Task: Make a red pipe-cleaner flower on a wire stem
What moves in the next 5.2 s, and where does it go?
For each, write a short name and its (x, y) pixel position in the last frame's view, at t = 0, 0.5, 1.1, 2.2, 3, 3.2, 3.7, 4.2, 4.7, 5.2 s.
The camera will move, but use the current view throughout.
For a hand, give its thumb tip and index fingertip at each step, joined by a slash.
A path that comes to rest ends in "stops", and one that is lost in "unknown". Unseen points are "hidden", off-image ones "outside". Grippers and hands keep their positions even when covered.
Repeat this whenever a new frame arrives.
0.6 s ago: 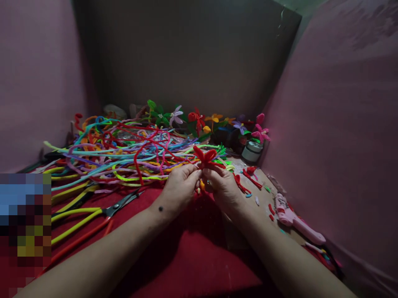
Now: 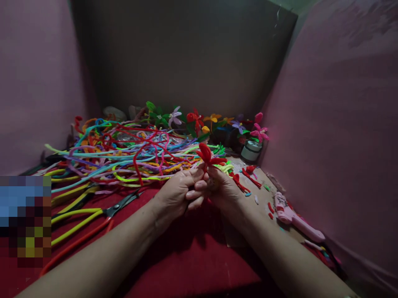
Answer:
red pipe-cleaner flower on a wire stem: (207, 158) (208, 160) (211, 160) (210, 158) (207, 158) (208, 158) (211, 157) (212, 159) (216, 160) (213, 159)
left hand: (206, 170)/(208, 179) (196, 173)/(199, 178) (209, 172)/(208, 177) (205, 170)/(204, 178) (204, 171)/(201, 178) (207, 170)/(200, 180) (205, 176)/(202, 177) (207, 171)/(203, 176) (208, 171)/(206, 183) (201, 174)/(202, 178)

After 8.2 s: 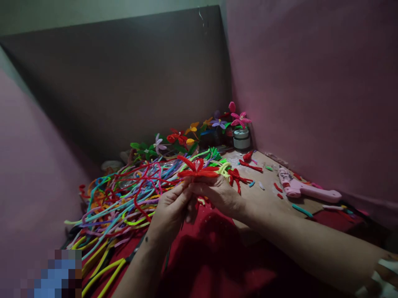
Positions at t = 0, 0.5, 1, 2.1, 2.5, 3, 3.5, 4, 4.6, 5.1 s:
red pipe-cleaner flower on a wire stem: (197, 172) (189, 187) (186, 198) (187, 201) (189, 192) (190, 188) (190, 184) (192, 184) (193, 183) (203, 164)
left hand: (193, 188)/(197, 199) (173, 183)/(182, 183) (184, 188)/(183, 200) (187, 193)/(189, 197) (170, 185)/(170, 180) (179, 199)/(178, 189) (161, 189)/(168, 182) (204, 200)/(205, 213) (160, 198)/(159, 201) (185, 191)/(180, 188)
right hand: (193, 186)/(186, 192) (193, 191)/(191, 198) (192, 198)/(188, 200) (194, 201)/(188, 206) (195, 194)/(191, 198) (196, 190)/(192, 198) (197, 188)/(196, 196) (196, 188)/(196, 196) (198, 186)/(197, 194) (196, 173)/(194, 175)

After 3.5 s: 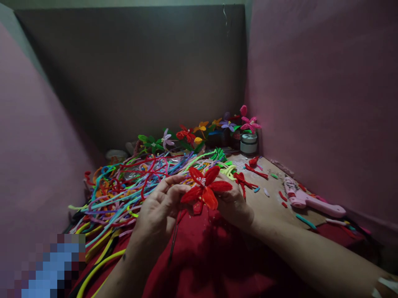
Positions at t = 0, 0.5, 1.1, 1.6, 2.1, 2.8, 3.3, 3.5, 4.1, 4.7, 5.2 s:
red pipe-cleaner flower on a wire stem: (203, 185) (205, 184) (204, 183) (217, 166) (215, 171) (208, 171) (208, 172) (208, 174) (203, 172) (206, 173) (208, 168)
left hand: (179, 187)/(181, 180) (217, 202)/(218, 215) (176, 195)/(174, 198) (197, 191)/(192, 187) (208, 191)/(207, 190) (205, 188)/(206, 192) (207, 191)/(207, 200) (202, 195)/(203, 194) (204, 190)/(200, 202) (203, 191)/(206, 198) (195, 184)/(199, 193)
right hand: (209, 188)/(206, 197) (208, 189)/(207, 196) (210, 188)/(207, 195) (211, 174)/(207, 176) (209, 180)/(208, 182) (206, 187)/(200, 182) (205, 185)/(204, 182) (204, 186)/(203, 184) (204, 185)/(199, 185) (207, 185)/(203, 186) unknown

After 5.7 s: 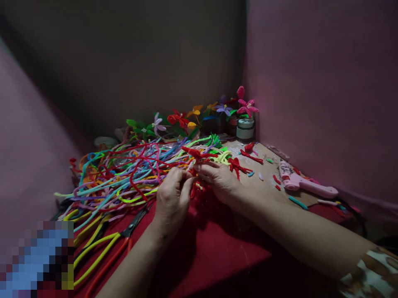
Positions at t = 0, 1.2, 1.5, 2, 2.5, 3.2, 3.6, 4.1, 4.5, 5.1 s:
left hand: (193, 178)/(193, 184) (190, 175)/(189, 175) (195, 180)/(194, 184) (202, 178)/(194, 169) (194, 174)/(194, 179) (190, 177)/(194, 187) (191, 182)/(192, 183) (192, 174)/(194, 182) (191, 180)/(195, 189) (194, 176)/(190, 189)
right hand: (197, 168)/(196, 168) (201, 161)/(202, 164) (200, 163)/(200, 165) (200, 166)/(199, 166) (192, 172)/(187, 171) (195, 174)/(189, 172) (194, 173)/(190, 168) (194, 172)/(191, 171) (196, 178)/(190, 176) (193, 173)/(187, 171)

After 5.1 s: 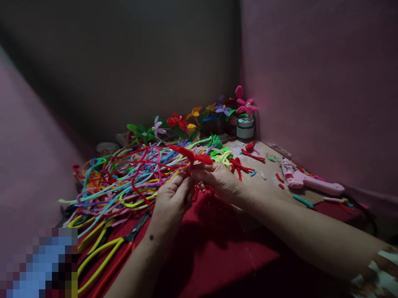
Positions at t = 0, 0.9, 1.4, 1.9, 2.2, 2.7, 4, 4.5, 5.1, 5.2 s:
left hand: (195, 178)/(191, 190) (194, 178)/(199, 193) (192, 179)/(193, 184) (189, 182)/(194, 190) (196, 184)/(194, 190) (191, 178)/(193, 186) (200, 185)/(197, 183) (193, 179)/(192, 189) (195, 182)/(196, 189) (193, 185)/(195, 184)

